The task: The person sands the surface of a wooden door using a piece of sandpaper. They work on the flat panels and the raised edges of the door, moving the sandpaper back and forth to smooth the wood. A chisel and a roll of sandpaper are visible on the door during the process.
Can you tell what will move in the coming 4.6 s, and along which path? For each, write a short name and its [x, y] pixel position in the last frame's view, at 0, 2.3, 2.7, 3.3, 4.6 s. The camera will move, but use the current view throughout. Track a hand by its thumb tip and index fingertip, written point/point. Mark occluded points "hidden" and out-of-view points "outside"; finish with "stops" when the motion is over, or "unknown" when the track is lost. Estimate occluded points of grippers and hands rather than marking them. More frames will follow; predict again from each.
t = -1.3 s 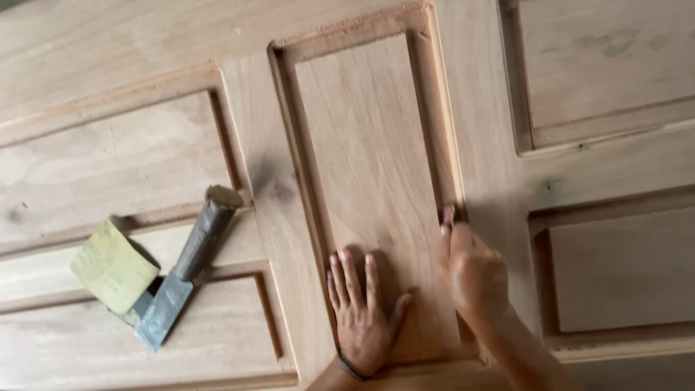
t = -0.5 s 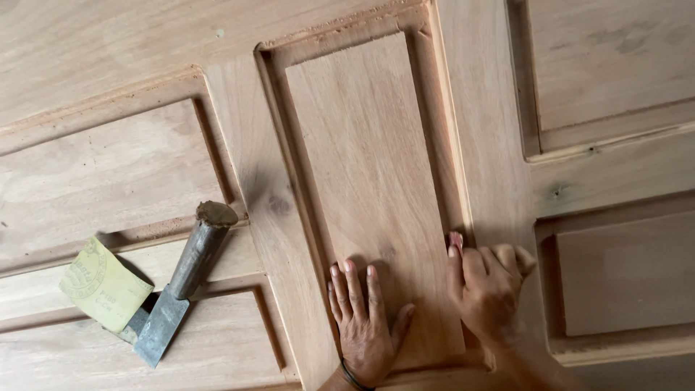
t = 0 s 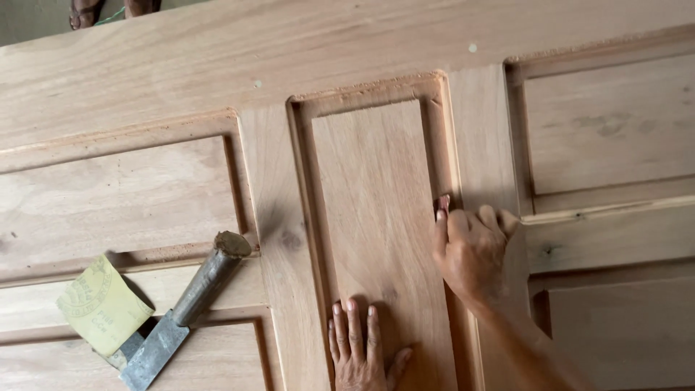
small folded red sandpaper: [442, 204] hidden hidden [370, 385] [328, 269]
left hand: [412, 346]/[373, 310] [455, 237]/[452, 215] [408, 326]/[351, 305] [265, 353]/[263, 342] [231, 359]/[230, 347]

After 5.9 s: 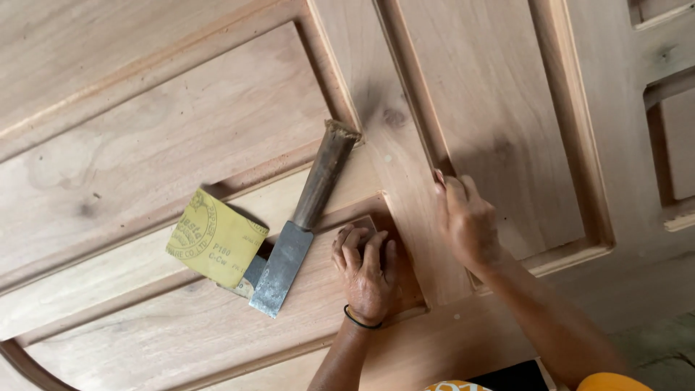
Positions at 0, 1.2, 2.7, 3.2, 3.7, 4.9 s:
small folded red sandpaper: [440, 176] [383, 9] [458, 221] [539, 256] [620, 292] [693, 270]
left hand: [390, 241]/[384, 232] [396, 241]/[386, 232] [406, 241]/[387, 235] [415, 252]/[400, 233] [499, 305]/[507, 286] [616, 262]/[615, 242]
right hand: [438, 185]/[442, 185] outside [452, 225]/[459, 233] [496, 292]/[497, 297] [615, 288]/[604, 283] [689, 263]/[687, 260]

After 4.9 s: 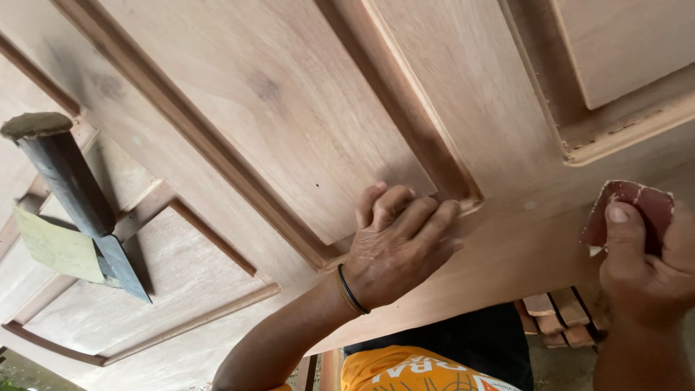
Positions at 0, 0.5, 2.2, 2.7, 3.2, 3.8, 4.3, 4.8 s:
small folded red sandpaper: [630, 215] [638, 210] hidden hidden [628, 197] [613, 105] outside outside
left hand: [458, 232]/[454, 204] [456, 203]/[468, 194] outside outside [498, 59]/outside [541, 279]/[581, 275] unknown

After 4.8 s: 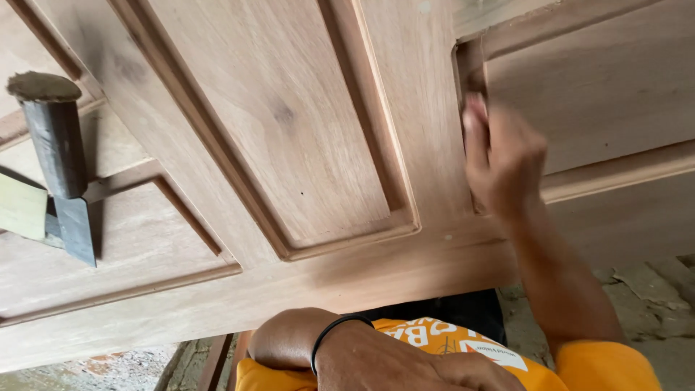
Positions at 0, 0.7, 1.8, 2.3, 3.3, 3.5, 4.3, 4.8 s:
small folded red sandpaper: [475, 106] [474, 140] [479, 151] [475, 146] [505, 33] [486, 62] [464, 51] [470, 46]
right hand: [472, 117]/[470, 117] [476, 146]/[471, 142] [481, 151]/[478, 134] [478, 155]/[475, 137] [500, 41]/[487, 48] [487, 57]/[486, 79] [456, 55]/[463, 65] [463, 44]/[462, 56]

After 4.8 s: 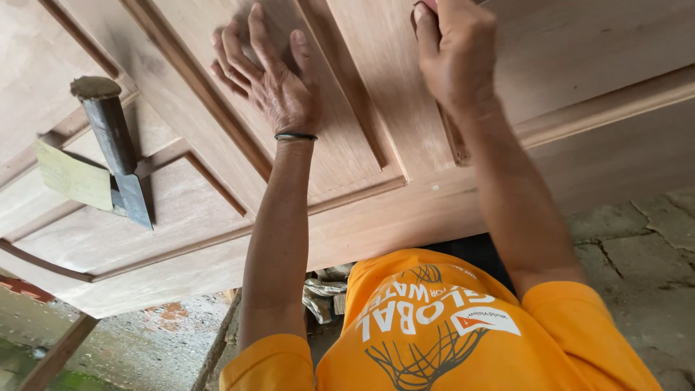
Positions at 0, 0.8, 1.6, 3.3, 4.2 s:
small folded red sandpaper: [428, 5] [428, 1] hidden [451, 94] hidden
left hand: [295, 34]/[254, 11] [294, 35]/[254, 12] [295, 35]/[252, 15] [298, 37]/[252, 24] [297, 41]/[264, 32]
right hand: [421, 5]/[423, 15] outside/[428, 15] [428, 7]/[442, 36] [443, 103]/[444, 107] [424, 49]/[428, 46]

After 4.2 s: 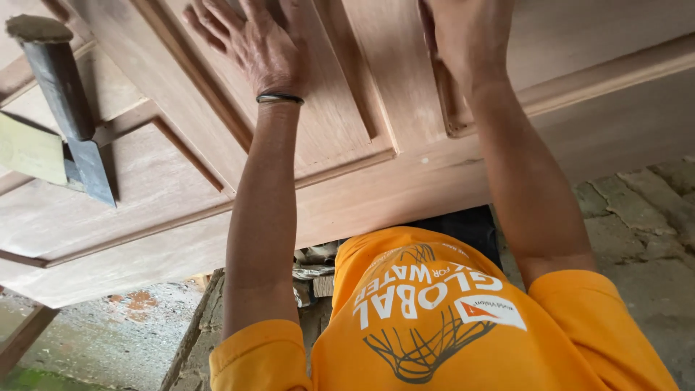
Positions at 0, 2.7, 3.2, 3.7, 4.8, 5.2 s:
small folded red sandpaper: hidden [450, 131] [502, 115] hidden hidden hidden
right hand: [425, 5]/[431, 1] [470, 132]/[463, 131] [519, 106]/[514, 112] [503, 119]/[497, 123] [591, 93]/[561, 83] [653, 31]/[635, 21]

